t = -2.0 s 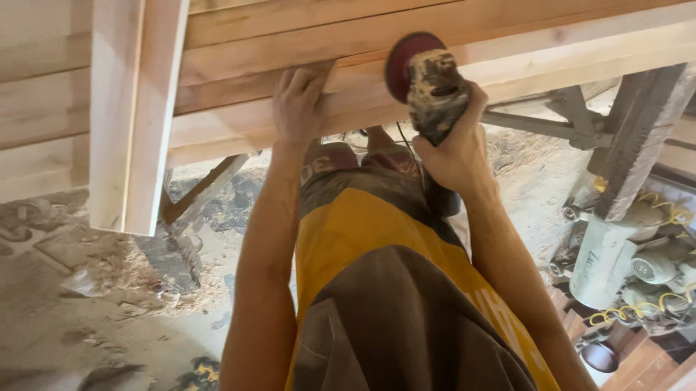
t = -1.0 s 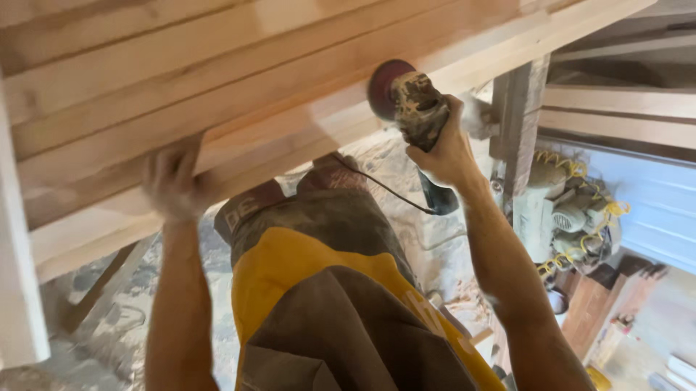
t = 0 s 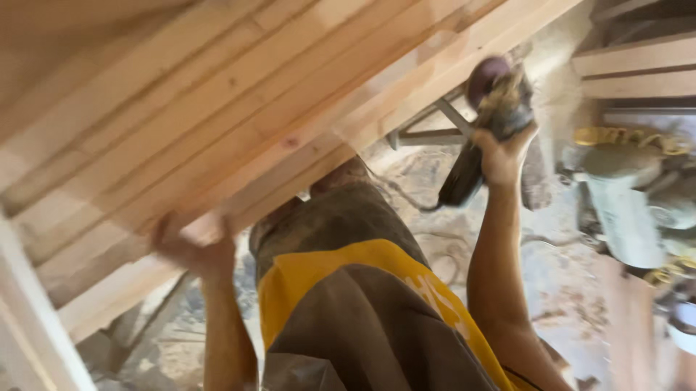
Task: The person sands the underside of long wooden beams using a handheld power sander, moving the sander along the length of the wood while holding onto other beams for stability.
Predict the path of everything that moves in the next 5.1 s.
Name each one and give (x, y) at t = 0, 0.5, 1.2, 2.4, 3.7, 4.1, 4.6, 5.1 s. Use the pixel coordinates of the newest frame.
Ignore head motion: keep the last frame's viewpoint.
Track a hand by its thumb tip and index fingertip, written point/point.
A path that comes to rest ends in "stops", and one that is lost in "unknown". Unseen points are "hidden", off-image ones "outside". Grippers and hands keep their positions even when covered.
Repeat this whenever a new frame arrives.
handheld power sander with red disc: (495, 122) (463, 145) (470, 175) (452, 156) (223, 217) (225, 225) (299, 230) (217, 225)
short wooden beam with mitered end: (321, 122) (311, 85) (327, 108) (301, 126) (150, 231) (150, 231) (221, 178) (181, 173)
left hand: (224, 214)/(179, 211) (257, 165)/(235, 146) (292, 141)/(252, 120) (260, 158)/(228, 138) (289, 268)/(231, 225) (290, 277)/(236, 232) (198, 212)/(166, 202) (182, 193)/(164, 185)
right hand: (479, 133)/(519, 111) (451, 151)/(488, 140) (456, 175)/(488, 168) (444, 167)/(462, 137) (214, 238)/(219, 214) (217, 249)/(224, 217) (291, 260)/(291, 234) (225, 251)/(221, 197)

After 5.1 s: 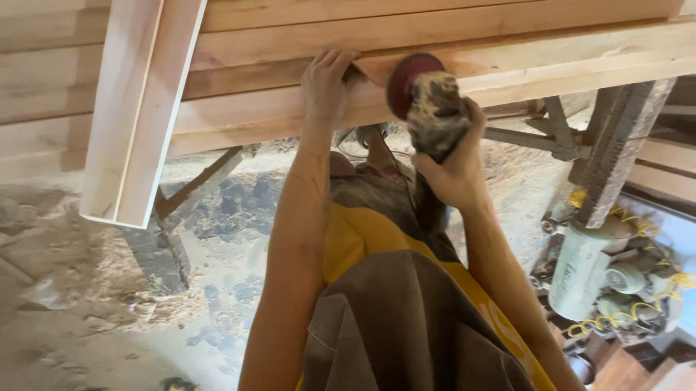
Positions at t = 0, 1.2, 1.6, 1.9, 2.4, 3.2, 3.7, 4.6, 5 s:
handheld power sander with red disc: (436, 125) (413, 119) (508, 121) (459, 111) (450, 112) (546, 95) (429, 81) (568, 103) (495, 108)
short wooden beam with mitered end: (517, 50) (521, 44) (543, 48) (537, 47) (546, 41) (557, 25) (542, 38) (579, 63) (571, 72)
left hand: (364, 75)/(356, 56) (360, 71)/(361, 53) (363, 74)/(364, 55) (361, 73)/(364, 54) (365, 69)/(367, 52) (373, 69)/(372, 51) (368, 62)/(366, 53) (379, 73)/(381, 55) (392, 79)/(381, 57)
right hand: (422, 155)/(471, 100) (405, 149)/(450, 99) (487, 137)/(537, 109) (441, 134)/(494, 96) (432, 138)/(482, 91) (528, 109)/(580, 80) (412, 109)/(464, 52) (549, 121)/(604, 92) (478, 130)/(531, 91)

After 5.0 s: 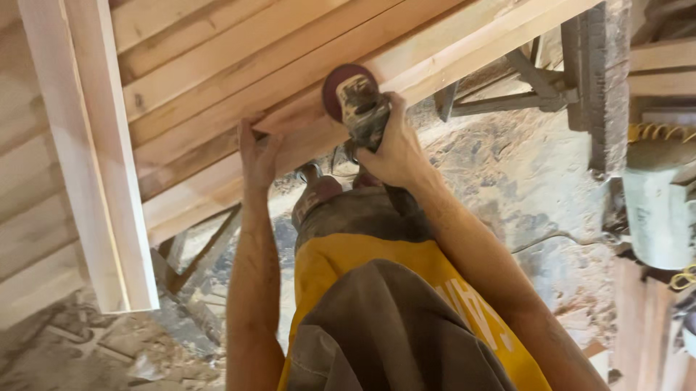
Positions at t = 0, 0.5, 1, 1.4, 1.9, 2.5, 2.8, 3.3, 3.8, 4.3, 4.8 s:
handheld power sander with red disc: (367, 119) (462, 89) (540, 49) (585, 29) (553, 13) (413, 89) (420, 94) (539, 58) (600, 27) (466, 76) (495, 72)
short wooden beam with mitered end: (400, 65) (406, 69) (408, 80) (411, 82) (396, 79) (402, 76) (394, 74) (407, 84) (412, 86) (405, 75) (401, 74)
left hand: (279, 130)/(262, 117) (260, 119)/(262, 123) (249, 137)/(248, 141) (252, 140)/(251, 143) (251, 139)/(252, 143) (258, 125)/(260, 130) (258, 118)/(263, 128) (243, 132)/(245, 140) (241, 156)/(241, 158) (251, 130)/(252, 131) (256, 127)/(256, 131)
right hand: (362, 145)/(391, 90) (455, 113)/(488, 66) (526, 68)/(574, 25) (573, 47)/(623, 8) (543, 35)/outside (410, 116)/(442, 65) (416, 119)/(446, 68) (525, 74)/(576, 35) (584, 45)/(642, 5) (460, 106)/(497, 51) (484, 101)/(523, 51)

